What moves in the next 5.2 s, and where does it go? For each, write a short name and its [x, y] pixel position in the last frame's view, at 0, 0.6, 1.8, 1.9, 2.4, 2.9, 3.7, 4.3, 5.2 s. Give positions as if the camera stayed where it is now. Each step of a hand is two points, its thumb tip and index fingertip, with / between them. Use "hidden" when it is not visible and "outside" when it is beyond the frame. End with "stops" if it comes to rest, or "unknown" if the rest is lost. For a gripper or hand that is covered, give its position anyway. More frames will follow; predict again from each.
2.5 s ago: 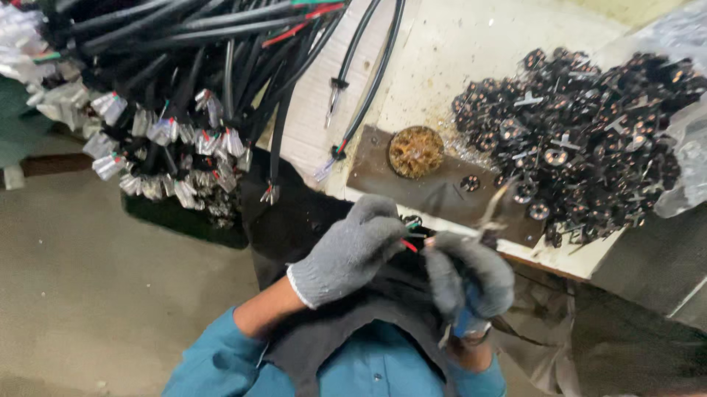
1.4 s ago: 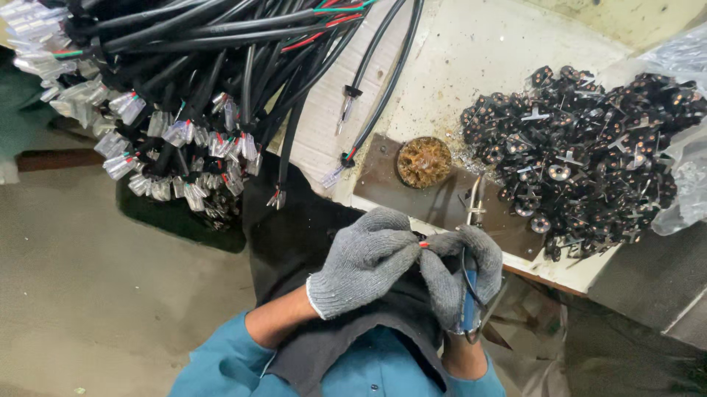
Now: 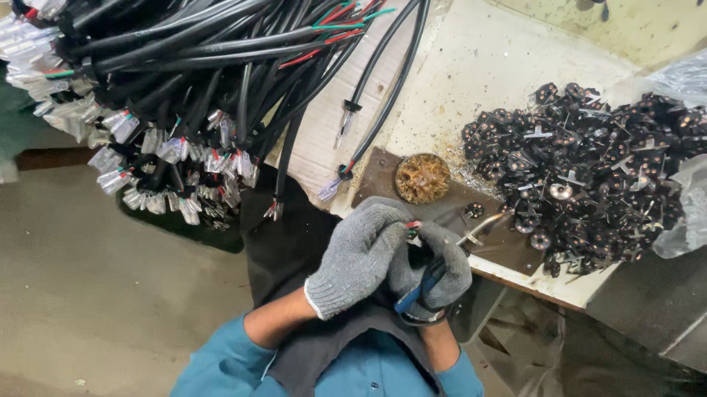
blue-handled soldering iron: [442, 262] [442, 255] [457, 292] [459, 292] [466, 284] [466, 288] [462, 292] [463, 289] [448, 292]
black cable with coloured wire ends: [381, 234] [385, 231] [388, 235] [388, 235] [388, 235] [389, 236] [390, 235] [384, 238] [346, 250]
left hand: [400, 229]/[405, 222] [405, 234]/[394, 220] [409, 240]/[398, 229] [408, 237]/[395, 230] [407, 244]/[395, 229] [407, 244]/[395, 228] [409, 236]/[395, 229] [406, 246]/[394, 233] [404, 242]/[391, 233]
right hand: [403, 236]/[420, 226] [413, 230]/[430, 229] [442, 273]/[445, 264] [447, 271]/[445, 260] [457, 279]/[453, 257] [455, 282]/[452, 260] [446, 272]/[443, 259] [450, 278]/[450, 261] [442, 274]/[439, 261]

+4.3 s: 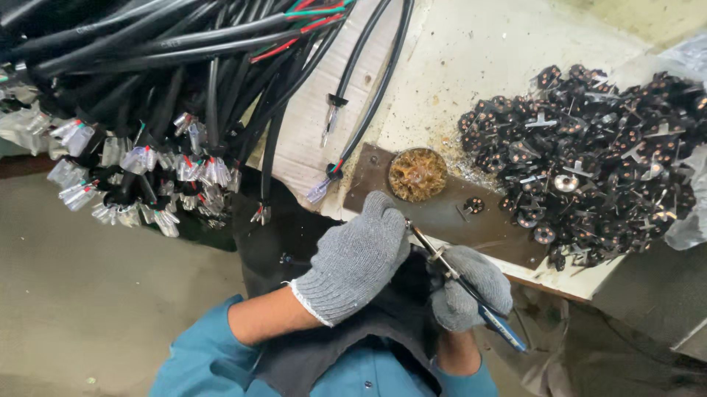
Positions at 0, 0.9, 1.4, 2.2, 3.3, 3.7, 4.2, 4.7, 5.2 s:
blue-handled soldering iron: [464, 285] [449, 288] [472, 262] [491, 240] [476, 231] [480, 246] [470, 238] [469, 224] [465, 247]
black cable with coloured wire ends: [381, 235] [342, 249] [337, 244] [325, 256] [337, 255] [331, 255] [337, 262] stops
small black contact disc: [473, 206] [473, 206] [473, 206] [474, 209] [428, 233] stops
left hand: [404, 242]/[391, 229] [401, 238]/[388, 229] [394, 223]/[382, 216] [401, 224]/[387, 215] [400, 220]/[385, 216] [402, 227]/[389, 219] [402, 239]/[389, 231] [399, 245]/[387, 239] [398, 232]/[386, 228]
right hand: [451, 274]/[450, 255] [442, 270]/[439, 257] [466, 254]/[457, 235] [473, 216]/[480, 202] [449, 215]/[477, 212] [460, 221]/[487, 208] [446, 218]/[461, 205] [449, 214]/[462, 195] [456, 223]/[465, 209]

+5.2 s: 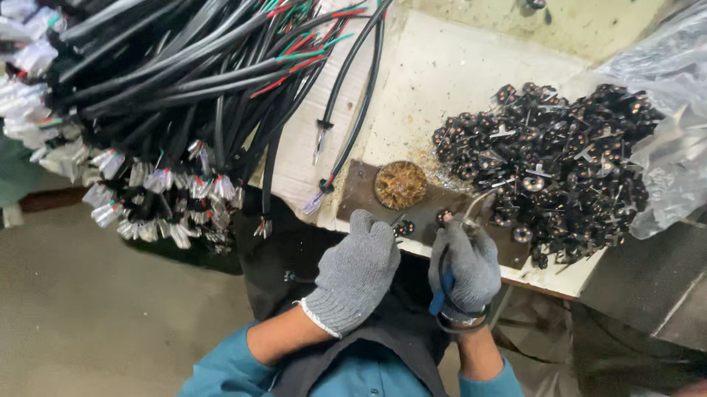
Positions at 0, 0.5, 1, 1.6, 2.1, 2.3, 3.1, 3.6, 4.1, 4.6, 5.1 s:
blue-handled soldering iron: [455, 254] [433, 262] [492, 248] [425, 242] [397, 228] [433, 249] [451, 220] [421, 247] [486, 288] [550, 264] [457, 272]
black cable with coloured wire ends: [336, 270] [321, 252] [327, 242] [319, 303] outside hidden hidden hidden hidden hidden hidden
black cable with coloured wire ends: [342, 73] [342, 73] [342, 73] [342, 73] [342, 73] [342, 73] [374, 105] [378, 239] [385, 279] [375, 271] [366, 291]
small black contact disc: [444, 217] [415, 241] [426, 218] stops
left hand: [392, 243]/[381, 240] [369, 224]/[356, 221] [374, 218]/[362, 216] [333, 305]/[342, 284] outside [360, 79]/[348, 72] [323, 183]/[326, 152] [355, 261]/[362, 237] [392, 290]/[394, 278] [402, 274]/[401, 273] [396, 290]/[396, 297]
right hand: [446, 231]/[452, 217] [404, 238]/[422, 227] [471, 216]/[478, 197] [406, 231]/[419, 218] [378, 222]/[382, 208] [419, 230]/[419, 220] [436, 220]/[442, 211] [411, 237]/[413, 222] [444, 269]/[479, 265] [475, 260]/[476, 250] [419, 271]/[447, 247]

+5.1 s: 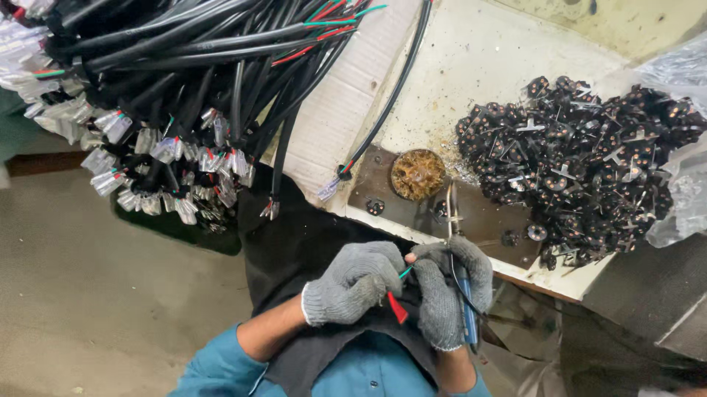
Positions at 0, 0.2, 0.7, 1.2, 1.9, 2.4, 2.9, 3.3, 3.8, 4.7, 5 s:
blue-handled soldering iron: [461, 268] [467, 264] [463, 267] [472, 264] [463, 268] [461, 257] [468, 236] [446, 255] [473, 285] [468, 286] [457, 291]
black cable with coloured wire ends: [370, 281] [370, 267] [375, 272] [382, 277] [378, 266] [381, 271] [362, 226] [364, 235] [361, 242] stops
small black contact disc: [442, 208] [442, 208] [442, 208] [442, 208] [442, 208] [442, 208] [440, 211] [414, 214] stops
left hand: [400, 282]/[400, 289] [399, 267]/[395, 257] [406, 266]/[406, 267] [416, 279]/[415, 266] [408, 268]/[408, 260] [408, 277]/[403, 276] [399, 212]/[385, 220] [398, 230]/[392, 225] [413, 238]/[406, 233] [420, 235]/[405, 232] [421, 236]/[406, 234]
right hand: [422, 264]/[452, 242] [425, 257]/[452, 243] [430, 264]/[464, 239] [423, 263]/[468, 242] [420, 262]/[446, 245] [420, 264]/[448, 239] [448, 221]/[457, 217] [428, 239]/[434, 224] [465, 273]/[463, 257] [448, 264]/[443, 252] [451, 276]/[451, 268]

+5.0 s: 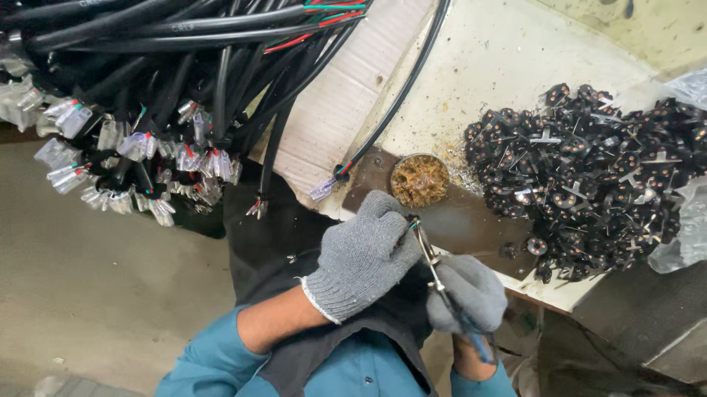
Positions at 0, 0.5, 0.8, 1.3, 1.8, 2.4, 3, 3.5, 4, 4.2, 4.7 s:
blue-handled soldering iron: [449, 296] [481, 285] [476, 288] [464, 286] [470, 275] [500, 272] [516, 271] [467, 273] [490, 273] [553, 252] [425, 253]
black cable with coloured wire ends: [359, 249] [362, 248] [362, 248] [362, 247] [360, 246] [363, 239] [383, 254] [336, 237] [342, 234] [347, 231] [353, 235]
small black contact disc: [413, 222] [413, 222] [413, 222] [413, 222] [413, 222] [414, 223] [444, 256] [381, 227] [393, 227] [403, 228] [405, 227]
left hand: [417, 239]/[400, 236] [419, 243]/[403, 237] [420, 246]/[408, 235] [418, 239]/[401, 233] [413, 235]/[401, 224] [414, 226]/[398, 226] [441, 258]/[423, 254] [383, 229]/[370, 225] [395, 228]/[380, 225] [402, 228]/[387, 225] [398, 235]/[387, 216]
right hand: [444, 280]/[444, 271] [473, 283]/[471, 258] [453, 265]/[454, 254] [447, 265]/[445, 253] [453, 256]/[449, 246] [488, 250]/[515, 250] [521, 256]/[485, 239] [447, 265]/[486, 242] [464, 226]/[505, 229] [517, 256]/[555, 241] [403, 247]/[405, 240]

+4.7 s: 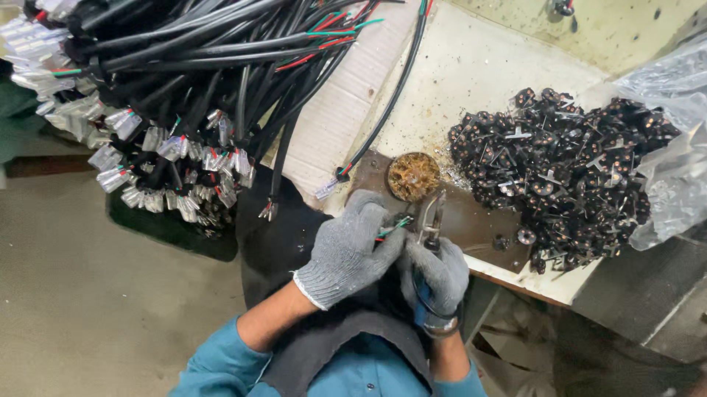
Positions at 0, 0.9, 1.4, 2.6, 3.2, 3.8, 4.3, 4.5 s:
blue-handled soldering iron: [425, 256] [453, 266] [468, 257] [434, 258] [463, 289] [441, 299] [455, 291] [472, 290]
black cable with coloured wire ends: [356, 240] [368, 260] [360, 237] [365, 244] [368, 244] [372, 244] stops
small black contact disc: [402, 223] [410, 249] hidden [401, 221] stops
left hand: [398, 238]/[387, 220] [404, 273]/[401, 261] [395, 226]/[388, 224] [401, 240]/[387, 232] [402, 243]/[387, 237] [406, 247]/[386, 244] [413, 244]/[391, 242] [410, 246]/[393, 240]
right hand: [404, 252]/[405, 244] [427, 265]/[452, 247] [446, 240]/[467, 238] [412, 232]/[423, 230] [451, 275]/[445, 261] [435, 280]/[435, 270] [438, 279]/[437, 266] [450, 272]/[445, 261]

